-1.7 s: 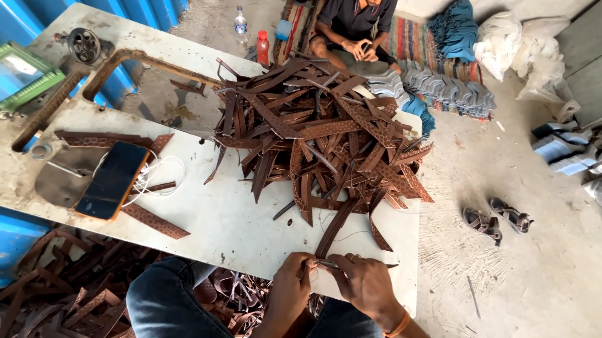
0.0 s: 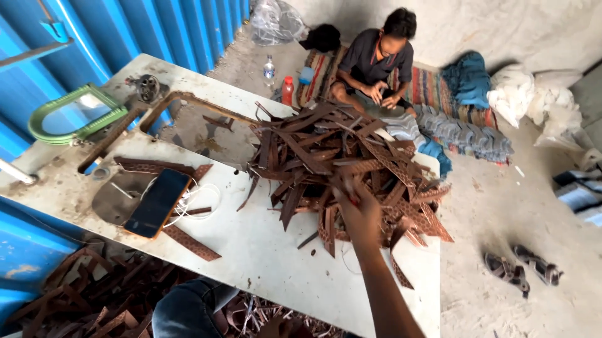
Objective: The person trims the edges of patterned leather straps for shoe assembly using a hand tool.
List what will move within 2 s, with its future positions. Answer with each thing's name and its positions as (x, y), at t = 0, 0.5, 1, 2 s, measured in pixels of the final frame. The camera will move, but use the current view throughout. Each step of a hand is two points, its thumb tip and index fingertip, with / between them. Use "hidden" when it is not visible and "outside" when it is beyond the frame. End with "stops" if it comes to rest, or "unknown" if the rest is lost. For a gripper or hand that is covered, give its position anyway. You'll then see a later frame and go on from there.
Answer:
small red-handled thread snips: (353, 197) hidden hidden (354, 296)
brown leather strap: hidden (343, 309) (342, 279) (334, 273)
left hand: (292, 320)/(291, 319) (345, 304)/(353, 306) (348, 278)/(341, 269) (327, 304)/(332, 285)

